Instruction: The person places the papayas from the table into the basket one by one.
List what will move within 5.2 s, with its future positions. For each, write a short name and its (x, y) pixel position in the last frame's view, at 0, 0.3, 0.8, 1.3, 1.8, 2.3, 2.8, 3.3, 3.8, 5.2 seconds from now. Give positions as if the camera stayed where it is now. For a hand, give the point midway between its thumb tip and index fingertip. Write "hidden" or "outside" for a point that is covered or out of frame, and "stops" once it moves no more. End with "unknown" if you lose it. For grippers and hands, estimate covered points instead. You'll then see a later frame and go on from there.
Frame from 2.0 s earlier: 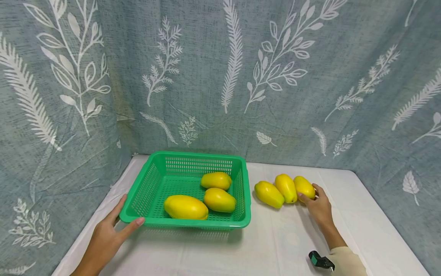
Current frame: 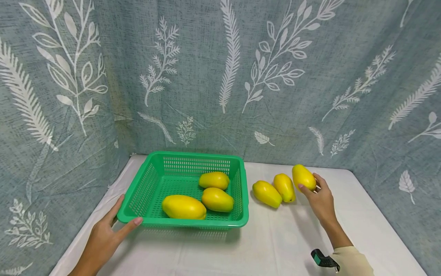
yellow papaya: (304, 178) (303, 177) (300, 175) (297, 174) (292, 173) (286, 172) (279, 174) (271, 176) (261, 180) (239, 192)
right hand: (296, 177) (295, 176) (293, 174) (290, 173) (285, 172) (279, 171) (271, 173) (263, 176) (254, 179) (234, 189)

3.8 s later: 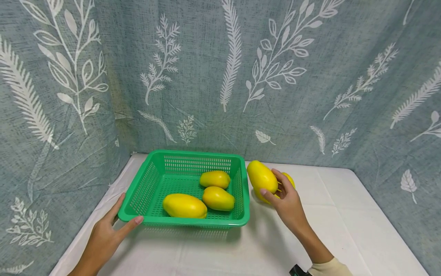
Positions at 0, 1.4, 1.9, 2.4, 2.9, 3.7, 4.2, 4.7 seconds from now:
yellow papaya: (263, 179) (240, 191) (219, 211) stops
right hand: (256, 178) (236, 188) (240, 188) (247, 186) (259, 179) (277, 173) (280, 175) (280, 179)

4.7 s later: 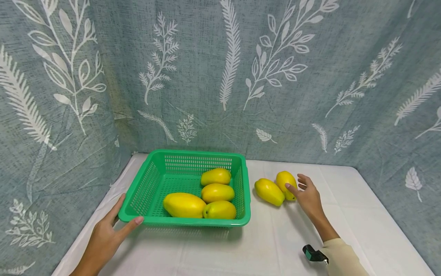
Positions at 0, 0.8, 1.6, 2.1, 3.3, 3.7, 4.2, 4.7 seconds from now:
yellow papaya: (287, 186) (287, 186) (289, 185) (288, 183) (283, 179) (281, 178) (277, 178) (273, 177)
right hand: (281, 178) (280, 181) (281, 181) (280, 179) (275, 175) (273, 175) (268, 174) (264, 173)

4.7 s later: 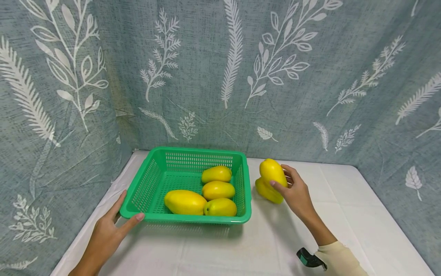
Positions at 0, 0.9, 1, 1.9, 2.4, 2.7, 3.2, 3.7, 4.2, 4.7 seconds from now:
yellow papaya: (274, 176) (267, 175) (265, 175) (254, 176) (247, 178) (244, 179) (231, 188) stops
right hand: (265, 172) (259, 171) (258, 171) (246, 172) (239, 174) (237, 174) (241, 173) (246, 174) (252, 173) (257, 174)

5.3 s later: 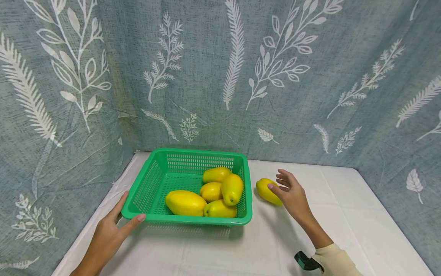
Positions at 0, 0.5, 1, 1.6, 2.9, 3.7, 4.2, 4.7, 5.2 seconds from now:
yellow papaya: (269, 192) (269, 192) (269, 192) (271, 190) (272, 190) (272, 185) (271, 181) (265, 179) (261, 178)
right hand: (263, 175) (265, 177) (267, 182) (264, 186) (264, 189) (264, 183) (262, 180) (258, 177) (254, 176)

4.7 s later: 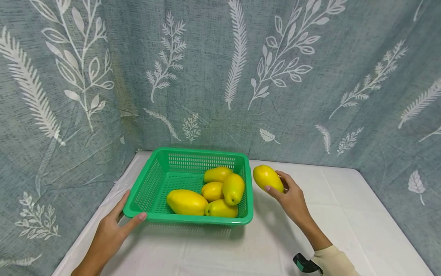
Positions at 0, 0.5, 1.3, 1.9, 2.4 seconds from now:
yellow papaya: (268, 179) (265, 179) (256, 178) (249, 177) (242, 178)
right hand: (260, 177) (256, 176) (248, 175) (241, 174) (236, 174)

